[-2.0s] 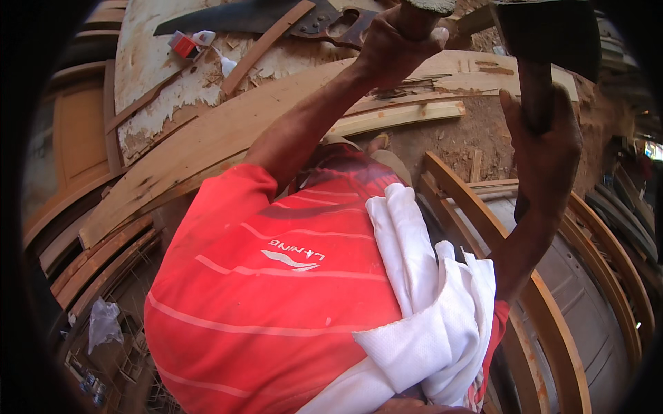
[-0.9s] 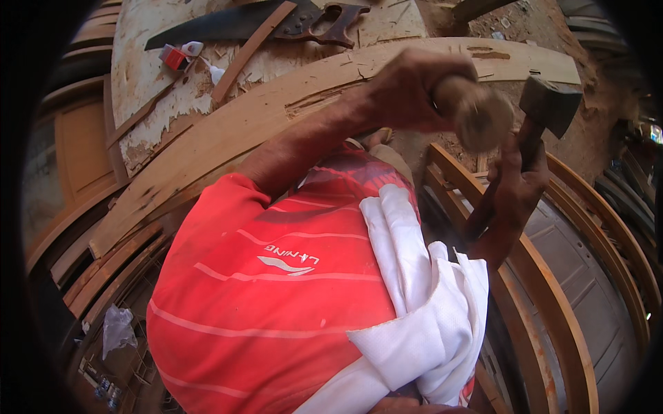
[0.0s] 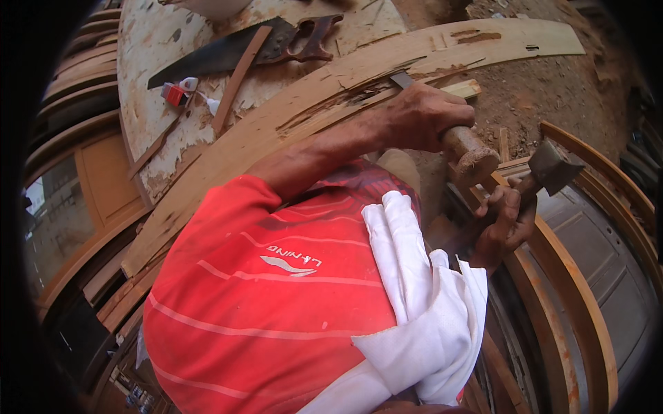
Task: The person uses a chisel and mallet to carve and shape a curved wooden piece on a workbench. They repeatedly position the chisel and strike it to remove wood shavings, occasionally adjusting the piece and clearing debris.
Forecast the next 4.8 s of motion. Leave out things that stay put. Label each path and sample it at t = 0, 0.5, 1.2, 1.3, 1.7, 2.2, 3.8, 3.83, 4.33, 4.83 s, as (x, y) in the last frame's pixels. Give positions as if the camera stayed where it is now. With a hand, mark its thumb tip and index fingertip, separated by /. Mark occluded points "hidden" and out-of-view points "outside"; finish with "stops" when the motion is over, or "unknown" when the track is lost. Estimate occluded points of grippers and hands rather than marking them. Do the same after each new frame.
wood-handled chisel: (443, 126) (441, 124) (436, 132) (434, 132) (438, 134) (438, 128) (422, 134) (421, 134) (397, 94) (359, 70)
hatchet used as a mallet: (526, 188) (508, 257) (480, 213) (480, 214) (488, 218) (485, 215) (473, 227) (474, 226) (472, 212) (469, 209)
left hand: (456, 144)/(464, 128) (451, 143)/(463, 129) (448, 148)/(449, 144) (446, 149)/(447, 146) (450, 147)/(454, 138) (446, 143)/(453, 132) (435, 146)/(439, 131) (434, 147)/(439, 132) (417, 112)/(419, 105) (381, 81)/(383, 62)
right hand: (515, 195)/(513, 179) (489, 245)/(479, 234) (456, 208)/(453, 206) (458, 208)/(454, 206) (467, 216)/(458, 214) (454, 204)/(453, 205) (449, 217)/(459, 214) (448, 215)/(457, 213) (446, 205)/(445, 213) (445, 200)/(447, 203)

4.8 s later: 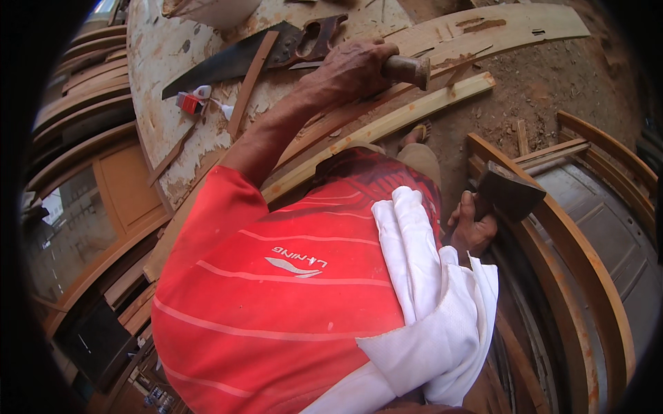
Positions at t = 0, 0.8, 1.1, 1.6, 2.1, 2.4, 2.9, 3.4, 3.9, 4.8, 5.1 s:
wood-handled chisel: (368, 67) (421, 61) (444, 131) (439, 122) (442, 129) (437, 130) (436, 126) (425, 126) (423, 133) (361, 65) (341, 28)
hatchet used as a mallet: (489, 202) (484, 193) (501, 193) (509, 219) (503, 205) (499, 206) (512, 214) (517, 245) (495, 209) (489, 200) (486, 196)
left hand: (391, 77)/(391, 58) (430, 79)/(431, 46) (460, 152)/(467, 139) (454, 135)/(465, 123) (460, 142)/(466, 140) (451, 145)/(459, 141) (455, 140)/(461, 126) (437, 140)/(446, 124) (437, 147)/(444, 142) (388, 77)/(380, 56) (364, 44)/(352, 34)
right hand: (464, 193)/(467, 197) (463, 189)/(461, 195) (462, 190)/(465, 196) (479, 197)/(478, 197) (475, 198)/(473, 205) (472, 201)/(471, 207) (483, 205)/(481, 210) (476, 233)/(474, 219) (455, 210)/(466, 207) (464, 201)/(468, 205) (463, 194)/(465, 200)

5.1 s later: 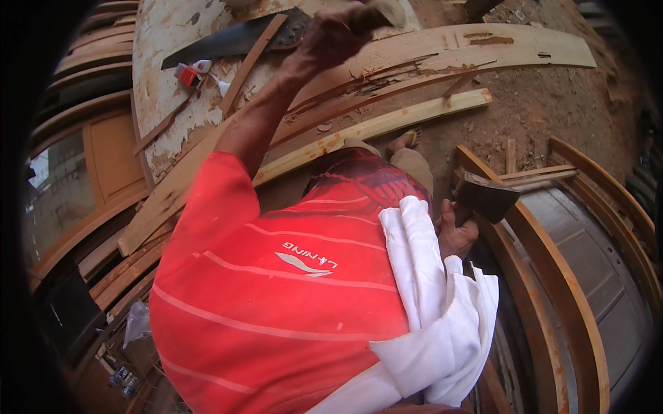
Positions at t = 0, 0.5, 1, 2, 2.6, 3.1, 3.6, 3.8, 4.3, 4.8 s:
wood-handled chisel: (352, 21) (343, 74) (373, 81) (416, 127) (420, 125) (315, 52) (249, 23) (231, 17) stops
hatchet used as a mallet: (469, 205) (464, 188) (462, 181) (492, 198) (493, 215) (465, 188) (456, 169) (450, 162) (440, 161) (454, 171)
reddish-brown wooden strip: (250, 61) (250, 61) (250, 61) (250, 61) (250, 61) (251, 55) (252, 48) (259, 45) (330, 52) (353, 91)
left hand: (372, 39)/(362, 28) (364, 83)/(364, 68) (408, 86)/(405, 66) (440, 150)/(446, 139) (441, 140)/(451, 132) outside outside (279, 38)/(258, 25) (322, 66)/(320, 43) (354, 97)/(355, 79)
right hand: (447, 199)/(447, 206) (440, 190)/(446, 193) (438, 184)/(444, 186) (442, 185)/(448, 189) (444, 191)/(450, 195) (440, 187)/(448, 190) (430, 174)/(442, 175) (426, 172)/(438, 173) (417, 172)/(427, 169) (432, 179)/(442, 176)

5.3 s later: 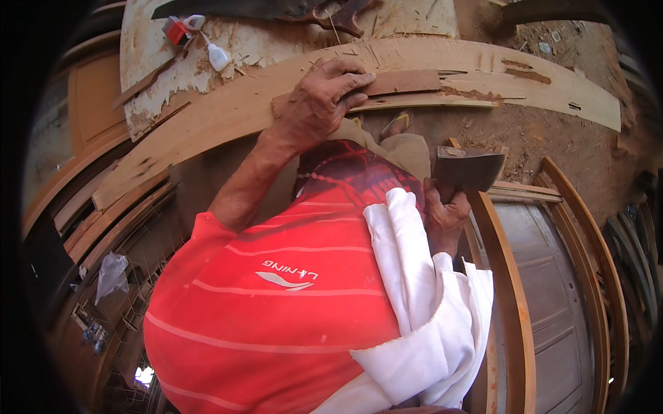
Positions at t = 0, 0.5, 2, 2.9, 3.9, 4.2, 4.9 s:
hatchet used as a mallet: (454, 181) (506, 118) (452, 17) (444, 12) stops
reddish-brown wooden strip: (360, 86) (353, 93) (346, 98) (360, 87) (329, 90) (331, 88) (349, 104)
left hand: (365, 100)/(372, 79) (355, 101)/(364, 76) (356, 102)/(356, 80) (372, 92)/(368, 70) (293, 101)/(284, 82) (290, 106)/(288, 86) (289, 123)/(280, 101)
right hand: (426, 184)/(437, 185) (488, 127)/(498, 123) (418, 18)/(418, 7) (423, 92)/(414, 62) (424, 83)/(416, 64) (426, 86)/(417, 66) (429, 107)/(418, 78)

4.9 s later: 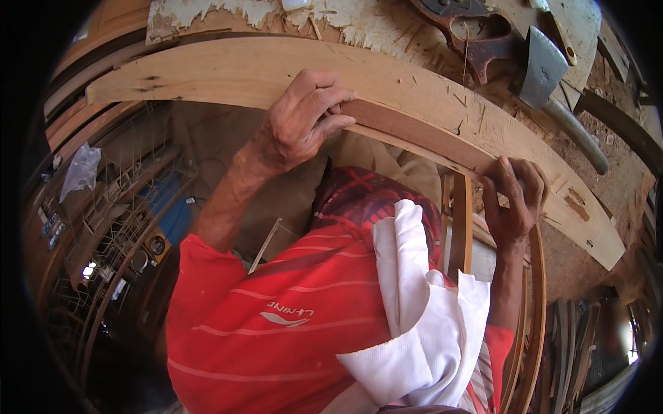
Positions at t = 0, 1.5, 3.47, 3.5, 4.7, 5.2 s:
reddish-brown wooden strip: (420, 132) (471, 98) (481, 77) (481, 73) (447, 44) (447, 44)
left hand: (347, 120)/(352, 96) (360, 69)/(351, 46) (401, 132)/(386, 104) (402, 132)/(387, 104) (393, 178)/(388, 166) (399, 173)/(394, 159)
right hand: (487, 179)/(500, 158) (506, 159)/(522, 142) (512, 129)/(527, 107) (513, 124)/(527, 100) (557, 71)/(574, 51) (559, 27)/(561, 24)

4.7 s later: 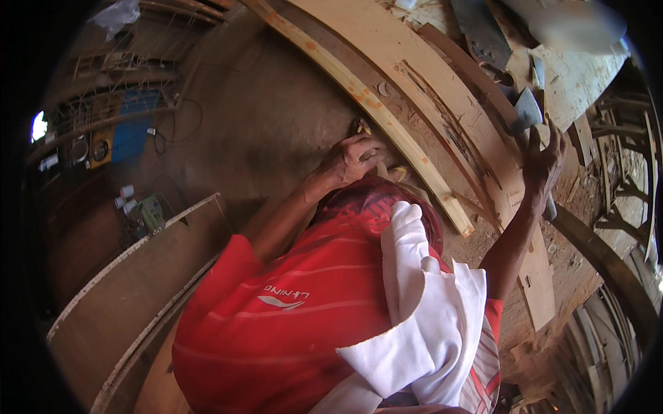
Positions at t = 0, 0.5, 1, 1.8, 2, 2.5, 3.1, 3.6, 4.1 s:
wood-handled chisel: (513, 25) (513, 25) (513, 25) (513, 25) (513, 25) (513, 25) (508, 11) (528, 37) (416, 173)
hatchet used as a mallet: (536, 150) (536, 150) (536, 150) (536, 150) (537, 157) (557, 171) (496, 289) (426, 288) (428, 283)
left hand: (378, 159)/(380, 147) (385, 159)/(386, 146) (376, 157)/(378, 146) (411, 153)/(416, 145) (400, 100)/(403, 90) (451, 91)/(453, 70) (523, 49)/(541, 46) (533, 59)/(550, 46) (415, 199)/(436, 214)
right hand: (534, 126)/(551, 120) (547, 107)/(550, 111) (554, 97)/(561, 103) (539, 132)/(548, 129) (521, 163)/(533, 152) (539, 166)/(551, 159) (479, 269)/(473, 269) (420, 279)/(415, 275) (434, 289)/(438, 272)

